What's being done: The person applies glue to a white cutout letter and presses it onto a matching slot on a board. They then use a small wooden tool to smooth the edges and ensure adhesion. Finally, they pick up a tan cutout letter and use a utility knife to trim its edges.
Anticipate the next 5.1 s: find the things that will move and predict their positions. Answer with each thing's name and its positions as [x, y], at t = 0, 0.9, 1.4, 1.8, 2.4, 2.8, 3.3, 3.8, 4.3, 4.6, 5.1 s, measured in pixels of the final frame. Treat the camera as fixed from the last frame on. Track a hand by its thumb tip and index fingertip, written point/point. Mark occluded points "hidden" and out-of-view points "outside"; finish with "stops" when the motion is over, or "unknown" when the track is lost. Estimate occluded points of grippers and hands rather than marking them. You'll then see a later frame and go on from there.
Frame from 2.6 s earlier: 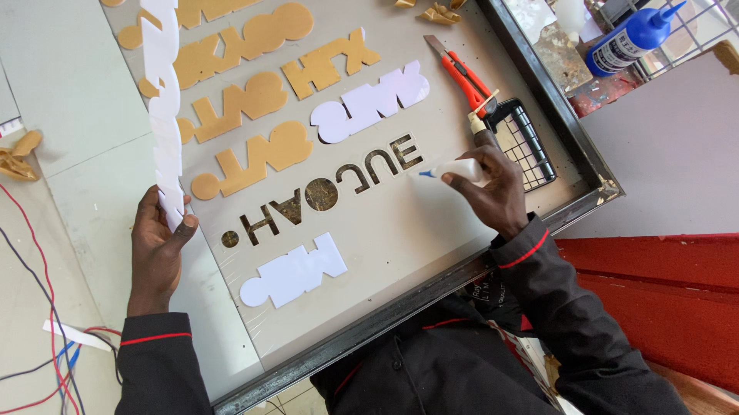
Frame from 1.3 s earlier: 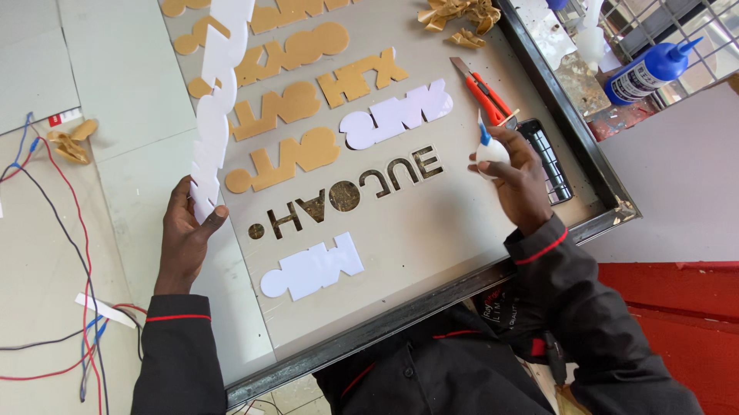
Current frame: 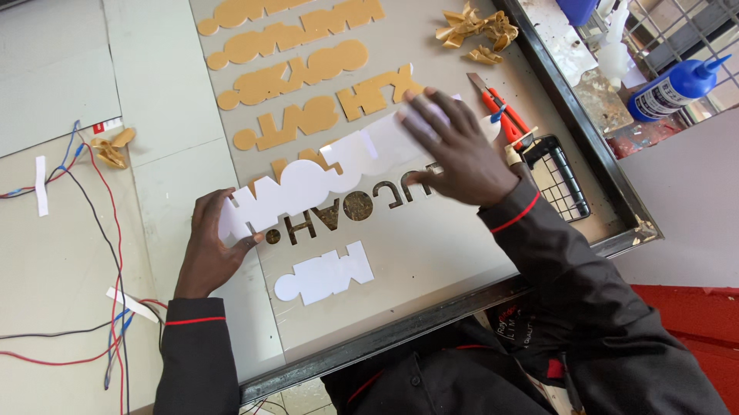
long white HAOJUE letter cutout: [335, 165] [318, 188] [322, 183] [324, 189] [331, 187] [341, 182] [352, 197] [356, 201] [351, 196] [351, 198] [357, 202]
small tan paper scrap: hidden hidden hidden [395, 140] [182, 209] stops
left hand: [263, 235]/[233, 191] [260, 238]/[232, 194] [258, 235]/[232, 192] [259, 237]/[234, 193] [265, 241]/[240, 194] [252, 236]/[229, 190] [249, 242]/[241, 216] [261, 247]/[254, 223] [250, 242]/[245, 216] [251, 241]/[242, 216] [262, 249]/[253, 228]
right hand: [400, 181]/[397, 115] [367, 142]/[375, 142] [398, 116]/[388, 87] [391, 140]/[392, 141] [409, 183]/[399, 140] [439, 186]/[426, 140] [452, 196]/[437, 155] [442, 195]/[431, 161] [442, 193]/[432, 164] [445, 196]/[440, 171] [446, 197]/[442, 174]

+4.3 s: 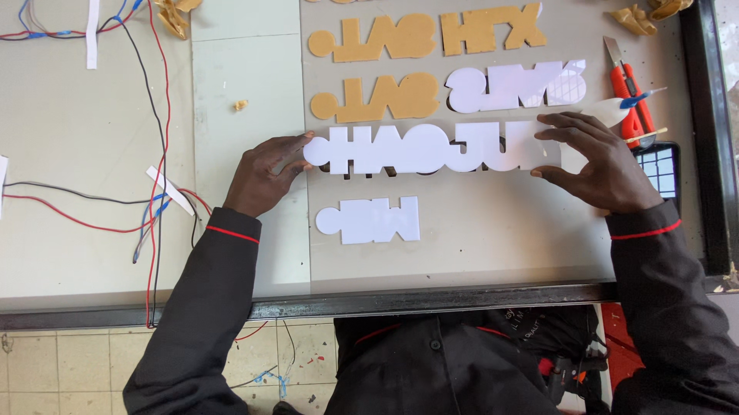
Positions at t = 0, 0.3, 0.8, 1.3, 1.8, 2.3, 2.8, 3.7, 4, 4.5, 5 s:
long white HAOJUE letter cutout: [432, 148] [432, 149] [434, 156] [434, 157] [435, 154] [434, 151] [432, 157] [433, 158] [430, 147] [426, 114] [437, 124]
left hand: [306, 164]/[311, 135] [309, 164]/[307, 134] [316, 174]/[313, 150] [319, 178]/[316, 152] [319, 176]/[317, 152] [318, 175]/[317, 151] [320, 176]/[318, 153] [320, 174]/[318, 150] [302, 152]/[302, 138] [276, 111]/[279, 109] [306, 149]/[298, 111]
right hand: [535, 174]/[538, 138] [537, 179]/[544, 148] [535, 179]/[542, 152] [534, 178]/[539, 150] [533, 173]/[536, 139] [532, 168]/[535, 132] [530, 173]/[537, 134] [533, 172]/[535, 135] [541, 177]/[542, 131] [548, 161]/[585, 77] [555, 157]/[588, 86]

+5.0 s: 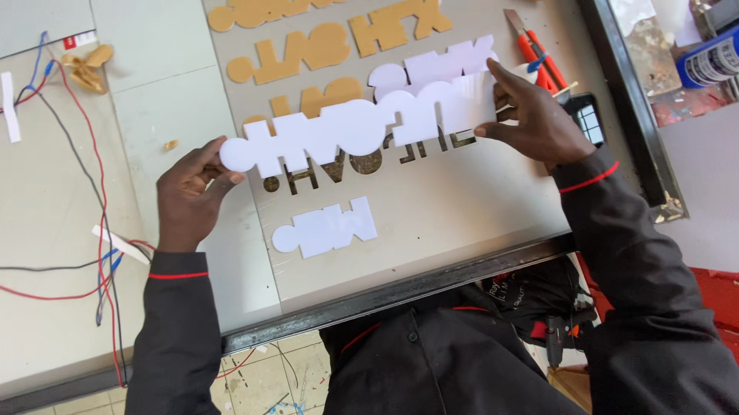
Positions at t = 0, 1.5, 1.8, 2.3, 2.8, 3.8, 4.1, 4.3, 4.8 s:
long white HAOJUE letter cutout: [361, 124] [369, 153] [367, 154] [368, 156] [367, 156] [366, 152] [369, 153] stops
left hand: [241, 175]/[224, 140] [267, 196]/[256, 171] [265, 194]/[256, 168] [269, 197]/[258, 171] [267, 198]/[258, 170] [270, 197]/[262, 173] stops
right hand: [478, 132]/[491, 60] [476, 152]/[464, 97] stops

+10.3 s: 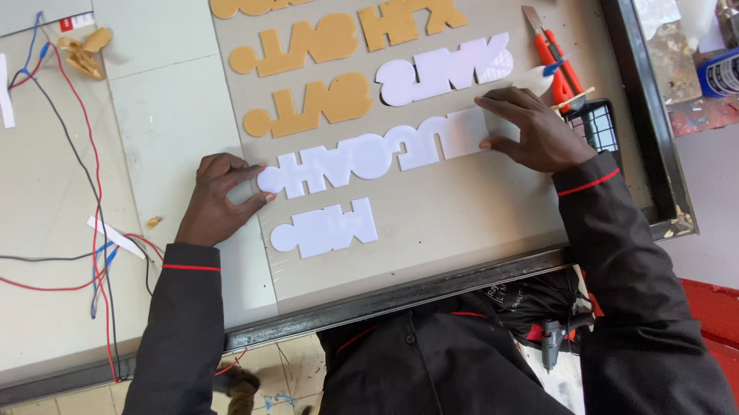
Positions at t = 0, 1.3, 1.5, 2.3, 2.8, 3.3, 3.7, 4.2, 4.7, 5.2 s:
small tool with wooden stick tip: hidden [558, 116] [558, 116] [558, 116] [558, 116] [554, 114] [434, 188] [350, 184] [315, 189] [281, 155]
left hand: [269, 195]/[263, 168] [263, 186]/[262, 171] [263, 187]/[261, 170] [290, 195]/[302, 188] [295, 194]/[299, 189] [288, 191]/[301, 188] [298, 190]/[299, 188] [281, 184]/[301, 187] [206, 161]/[227, 144] [219, 157]/[225, 142]
right hand: [479, 148]/[477, 104] [474, 147]/[469, 151] [474, 149]/[466, 152] [474, 150]/[469, 154] [504, 134]/[499, 131] [547, 139]/[568, 122] [432, 196]/[421, 181] [328, 190]/[358, 182] [299, 196]/[338, 186] [256, 160]/[309, 159]

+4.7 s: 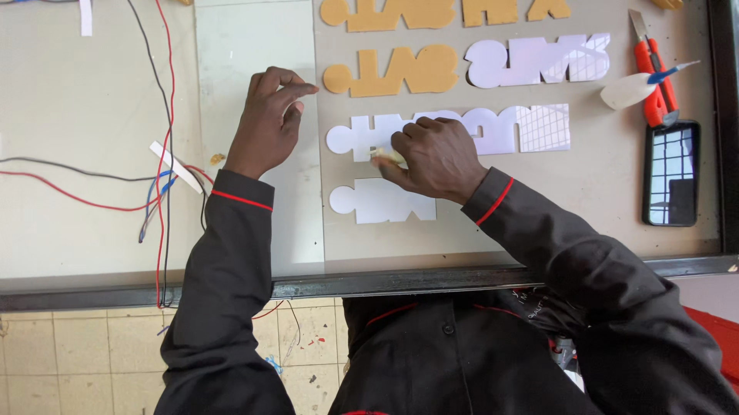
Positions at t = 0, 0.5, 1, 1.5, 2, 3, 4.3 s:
long white HAOJUE letter cutout: [450, 130] [450, 130] [453, 135] [459, 129] [476, 133] [464, 124] [450, 131]
small tool with wooden stick tip: [391, 156] [370, 113] [425, 89] [568, 122] [658, 170] [563, 158] [563, 158]
left hand: [291, 106]/[316, 92] [301, 105]/[310, 91] [345, 130]/[353, 127] [402, 153]/[408, 139] [443, 165]/[440, 146] [459, 157]/[456, 140] [503, 145]/[505, 131]
right hand: [376, 159]/[415, 157] [345, 113]/[396, 123] [405, 88]/[449, 105] [544, 114]/[564, 133] [641, 161]/[659, 186] [567, 138]/[553, 134] [552, 145]/[536, 143]

